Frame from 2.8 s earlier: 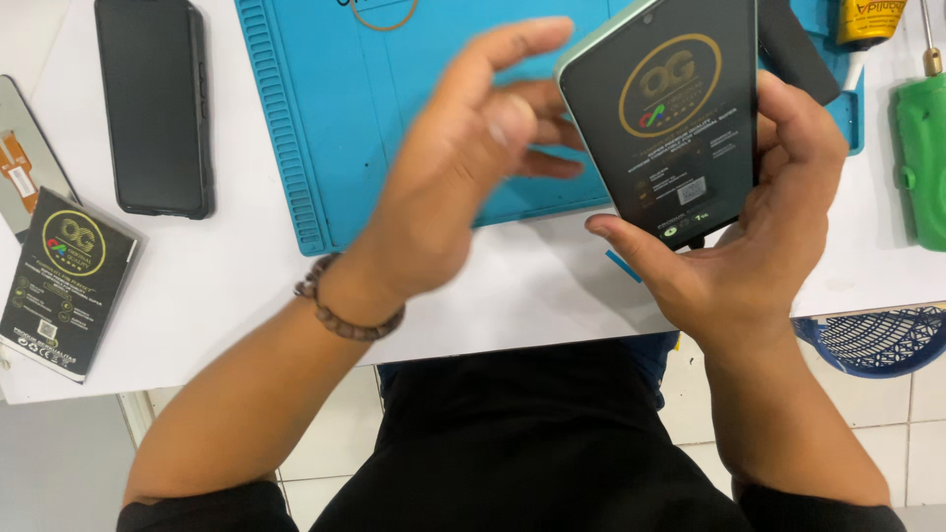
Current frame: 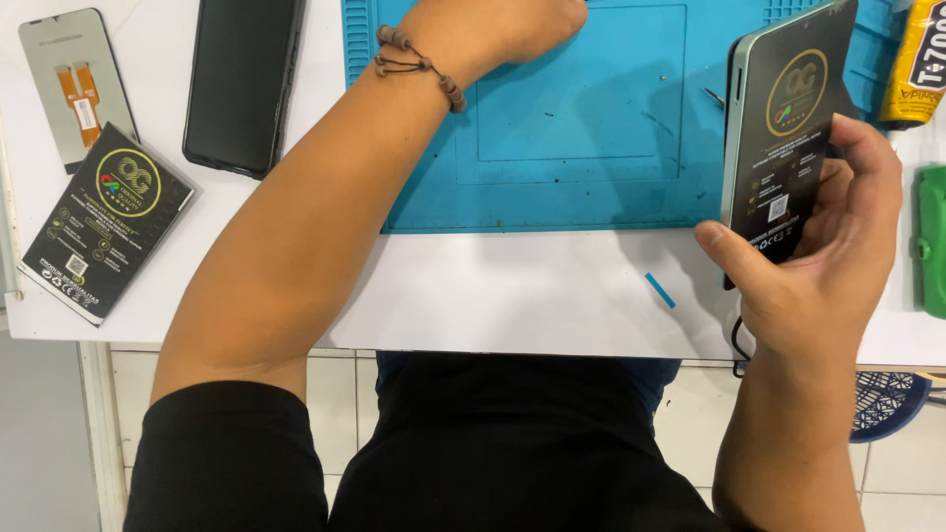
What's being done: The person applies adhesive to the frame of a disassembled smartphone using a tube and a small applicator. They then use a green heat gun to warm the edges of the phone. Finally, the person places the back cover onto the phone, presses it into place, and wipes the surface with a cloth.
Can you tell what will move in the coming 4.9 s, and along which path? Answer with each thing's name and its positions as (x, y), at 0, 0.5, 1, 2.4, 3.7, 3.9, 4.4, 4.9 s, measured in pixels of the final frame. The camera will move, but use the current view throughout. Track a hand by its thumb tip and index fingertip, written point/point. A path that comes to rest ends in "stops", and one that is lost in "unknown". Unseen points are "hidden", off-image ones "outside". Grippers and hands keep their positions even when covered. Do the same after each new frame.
mint green smartphone: (783, 136) (765, 139) (723, 142) (689, 170) (606, 174) (614, 173) (593, 199) (606, 237)
SIM card tray: hidden (605, 30) (646, 107) hidden hidden hidden hidden hidden
right hand: (702, 226)/(831, 125) (688, 218)/(813, 122) (656, 228)/(774, 124) (644, 273)/(740, 147) (669, 245)/(671, 230) (738, 227)/(694, 197) (621, 300)/(688, 190) (673, 233)/(686, 221)

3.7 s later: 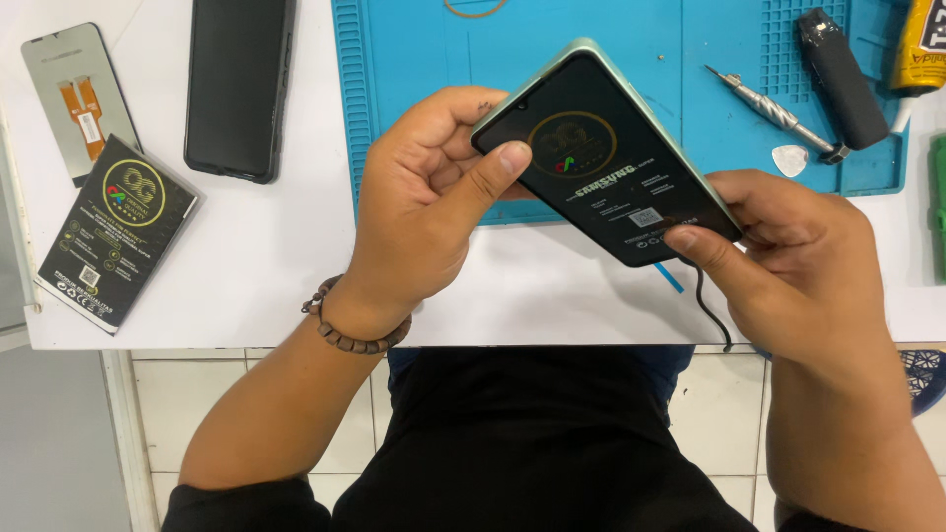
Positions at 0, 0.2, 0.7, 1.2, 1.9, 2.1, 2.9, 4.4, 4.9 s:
mint green smartphone: (606, 160) (614, 157) (593, 186) (609, 224) (609, 246) (605, 247) (610, 249) (616, 256) (614, 257)
left hand: (517, 155)/(525, 119) (459, 104)/(524, 76) (503, 184)/(527, 108) (520, 184)/(546, 177) (541, 217)/(562, 203) (557, 222)/(558, 205) (590, 235)/(569, 224) (581, 191)/(591, 200) (581, 196)/(591, 204)
right hand: (676, 229)/(677, 214) (745, 207)/(698, 178) (627, 288)/(692, 172) (679, 217)/(692, 204) (694, 255)/(675, 223) (676, 242)/(671, 231) (653, 243)/(655, 238) (649, 230)/(660, 225) (639, 229)/(655, 233)

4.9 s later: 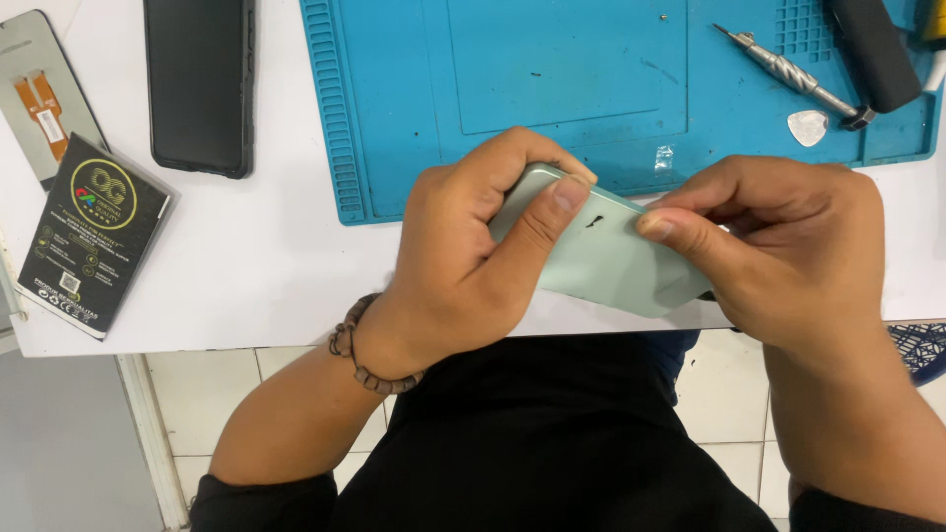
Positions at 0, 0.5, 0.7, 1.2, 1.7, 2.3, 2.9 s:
mint green smartphone: (613, 248) (607, 233) (604, 226) (653, 154) (665, 155) (648, 160) (561, 178)
left hand: (573, 186)/(586, 192) (564, 160)/(575, 177) (565, 145)/(573, 170) (624, 265)/(597, 173) (620, 258)/(612, 179) (561, 201)/(581, 231) (504, 128)/(506, 97)
right hand: (642, 213)/(659, 217) (658, 208)/(660, 199) (657, 188)/(657, 197) (706, 167)/(701, 170) (712, 172)/(717, 170) (696, 174)/(694, 170) (846, 151)/(844, 204)

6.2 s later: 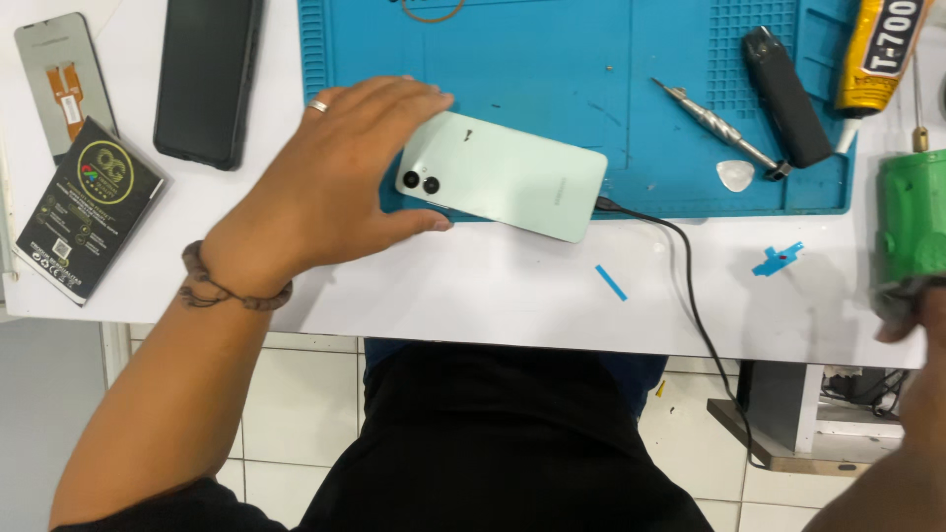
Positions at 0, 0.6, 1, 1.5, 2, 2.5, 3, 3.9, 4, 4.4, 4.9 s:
mint green smartphone: (503, 177) (481, 157) (498, 139) (495, 192) (497, 213) (472, 195) (436, 182) (392, 168) (422, 181) (462, 194) (490, 205)
small gray cloth: (896, 303) (578, 149) (599, 185) (585, 205) (558, 216) (468, 254) (433, 268) (442, 307) (429, 282) (411, 235) (410, 238)
left hand: (440, 227)/(446, 104) (436, 200)/(465, 86) (484, 194)/(413, 68) (489, 210)/(452, 140) (398, 213)/(545, 174) (385, 163)/(518, 143) (358, 168)/(488, 137) (309, 165)/(419, 98) (336, 178)/(468, 131) (379, 199)/(515, 150) (418, 217)/(502, 193)
right hand: (934, 289)/(895, 343) (583, 155)/(589, 152) (594, 184)/(622, 175) (581, 224)/(602, 217) (554, 227)/(591, 241) (497, 262)/(475, 256) (459, 342)/(451, 273) (474, 360)/(449, 316) (464, 338)/(443, 282) (434, 315)/(424, 234) (436, 320)/(428, 237)

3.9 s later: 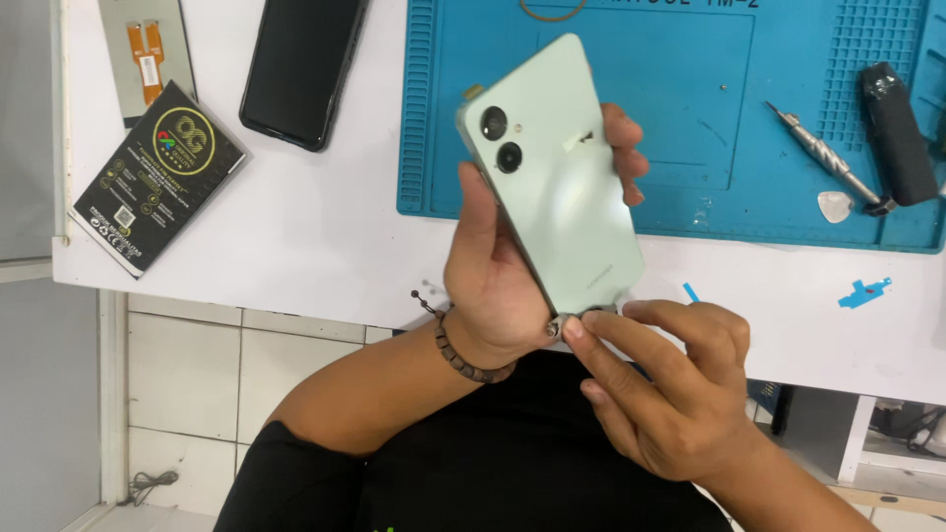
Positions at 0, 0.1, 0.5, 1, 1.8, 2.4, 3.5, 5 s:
mint green smartphone: (553, 177) (584, 194) (594, 207) (608, 220) (560, 200) (567, 179) (584, 185) (603, 208)
small gray cloth: (571, 322) (560, 296) (566, 249) (561, 252) (618, 254) (626, 283) (753, 152) (753, 152)
left hand: (467, 167)/(593, 108) (494, 183)/(638, 147) (509, 205)/(650, 166) (527, 225)/(623, 208) (466, 203)/(618, 134) (467, 152)/(618, 108) (482, 163)/(633, 109) (439, 148)/(520, 105)
right hand: (600, 378)/(571, 331) (596, 356)/(569, 296) (593, 334)/(572, 247) (595, 339)/(571, 250) (629, 321)/(625, 254) (636, 348)/(622, 287) (601, 352)/(693, 201) (731, 246)/(695, 212)

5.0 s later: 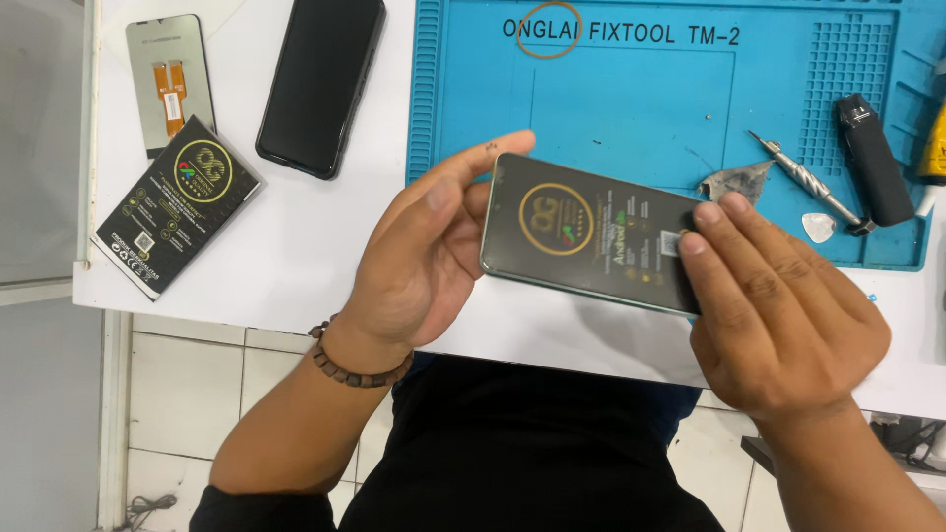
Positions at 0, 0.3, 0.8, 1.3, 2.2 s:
mint green smartphone: (599, 236) (584, 244) (561, 235) (549, 192) (535, 198)
left hand: (449, 184)/(521, 142) (515, 208)/(529, 170) (509, 197)/(522, 158) (447, 186)/(434, 129) unknown
right hand: (717, 270)/(684, 238) (620, 300)/(672, 205) (586, 284)/(609, 181) (578, 257)/(575, 149) (555, 190)/(530, 114)

